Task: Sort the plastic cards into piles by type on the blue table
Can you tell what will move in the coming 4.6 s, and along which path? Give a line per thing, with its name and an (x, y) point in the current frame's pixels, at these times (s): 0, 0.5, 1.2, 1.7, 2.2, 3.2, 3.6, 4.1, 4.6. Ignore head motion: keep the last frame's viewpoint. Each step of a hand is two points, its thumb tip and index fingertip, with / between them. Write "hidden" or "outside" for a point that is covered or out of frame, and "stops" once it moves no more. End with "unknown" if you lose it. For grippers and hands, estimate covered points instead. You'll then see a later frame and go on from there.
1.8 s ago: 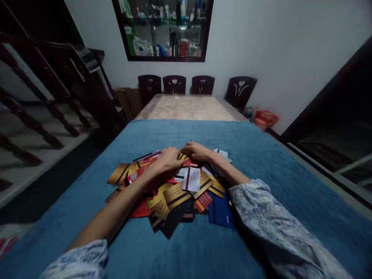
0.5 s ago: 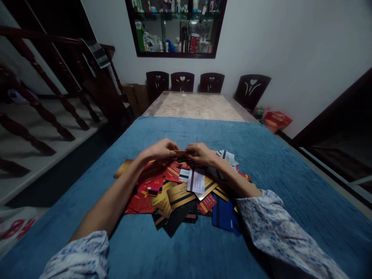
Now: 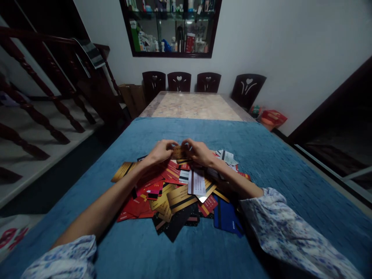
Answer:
gold patterned card: (180, 152) (175, 145) (167, 133) stops
left hand: (172, 152)/(179, 147) (170, 148)/(175, 142) (162, 139)/(165, 131) (160, 137)/(162, 131) (160, 137)/(161, 134) (158, 139)/(163, 133) (160, 146)/(165, 141) (163, 167)/(172, 163) (160, 173)/(170, 168)
right hand: (189, 153)/(181, 146) (181, 152)/(177, 142) (172, 139)/(173, 134) (169, 136)/(170, 133) (168, 135)/(171, 136) (170, 139)/(168, 133) (170, 144)/(167, 145) (173, 154)/(170, 156) (171, 164)/(170, 164)

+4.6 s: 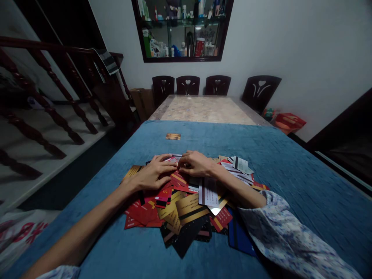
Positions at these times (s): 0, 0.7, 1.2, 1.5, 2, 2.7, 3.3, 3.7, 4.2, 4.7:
red card: hidden (173, 176) (172, 176) (172, 175) (172, 163) (173, 161) (172, 157) (169, 153) (170, 145) (171, 144)
left hand: (169, 178)/(179, 173) (166, 179)/(171, 175) (165, 178)/(167, 183) (163, 176)/(168, 180) (159, 164)/(169, 162) (160, 164)/(170, 157) (162, 161)/(169, 151) (162, 158)/(168, 146) (162, 151)/(168, 142) (164, 150)/(169, 142)
right hand: (180, 170)/(178, 169) (180, 180)/(178, 175) (179, 182)/(180, 179) (178, 178)/(179, 178) (180, 166)/(176, 167) (183, 166)/(174, 158) (176, 166)/(171, 151) (179, 161)/(173, 149) (176, 152)/(175, 143) (176, 150)/(177, 143)

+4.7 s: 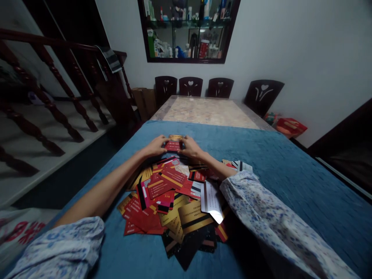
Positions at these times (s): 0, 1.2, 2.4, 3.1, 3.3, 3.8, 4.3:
left hand: (165, 151)/(171, 144) (164, 150)/(168, 149) (165, 151)/(168, 151) (191, 156)/(194, 151) (203, 161)/(207, 159) (235, 173)/(237, 173) (242, 176)/(240, 178)
right hand: (178, 152)/(179, 145) (176, 151)/(179, 146) (190, 148)/(186, 144) (221, 157)/(214, 156) (229, 160)/(223, 160) (256, 171)/(238, 166) (257, 174)/(238, 164)

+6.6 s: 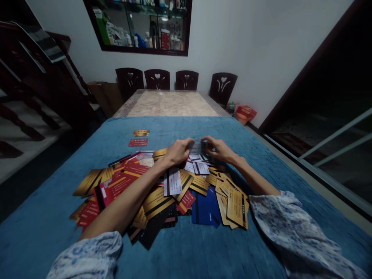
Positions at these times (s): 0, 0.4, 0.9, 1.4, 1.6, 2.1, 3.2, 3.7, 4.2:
pale silver-blue card: (197, 146) (198, 143) (200, 138) (197, 139) (197, 140) (196, 144) (190, 142) (179, 137) (166, 132)
left hand: (187, 149)/(195, 144) (187, 146)/(189, 145) (189, 144)/(189, 143) (188, 144)/(190, 145) (188, 143)/(190, 143) (186, 146)/(193, 139) (184, 148)/(189, 138) (171, 143)/(176, 137) (160, 139)/(163, 131)
right hand: (206, 150)/(200, 144) (204, 147)/(205, 146) (200, 144)/(198, 140) (201, 143)/(199, 141) (203, 142)/(198, 140) (202, 143)/(195, 140) (198, 150)/(191, 137) (186, 145)/(183, 135) (173, 139)/(170, 131)

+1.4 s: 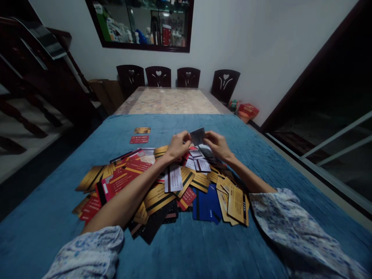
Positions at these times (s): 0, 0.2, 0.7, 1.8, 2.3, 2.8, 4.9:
pale silver-blue card: (198, 136) (198, 138) (197, 141) (191, 139) (180, 134) (167, 129) (159, 130)
left hand: (189, 142)/(191, 142) (189, 140)/(191, 140) (187, 143)/(194, 137) (184, 145)/(190, 136) (172, 140)/(176, 134) (161, 136)/(164, 128) unknown
right hand: (202, 140)/(200, 138) (204, 139)/(199, 137) (203, 141)/(196, 138) (198, 147)/(192, 135) (187, 142)/(183, 132) (174, 136)/(171, 128) (166, 134)/(163, 132)

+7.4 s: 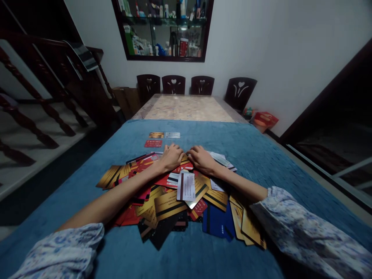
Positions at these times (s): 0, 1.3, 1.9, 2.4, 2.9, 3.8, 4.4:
black card: hidden hidden (192, 158) (193, 158) (191, 155) (191, 151) (192, 150)
gold card with black stripe: (184, 158) (173, 180) stops
left hand: (183, 154)/(181, 157) (178, 161)/(182, 167) (186, 159)/(191, 161) (187, 162)/(191, 161) (183, 155)/(188, 157) (182, 154)/(189, 148) (183, 154)/(189, 146)
right hand: (188, 157)/(185, 155) (189, 162)/(185, 161) (197, 156)/(191, 155) (196, 165)/(194, 160) (199, 154)/(196, 157) (201, 155)/(193, 146) (199, 157)/(193, 145)

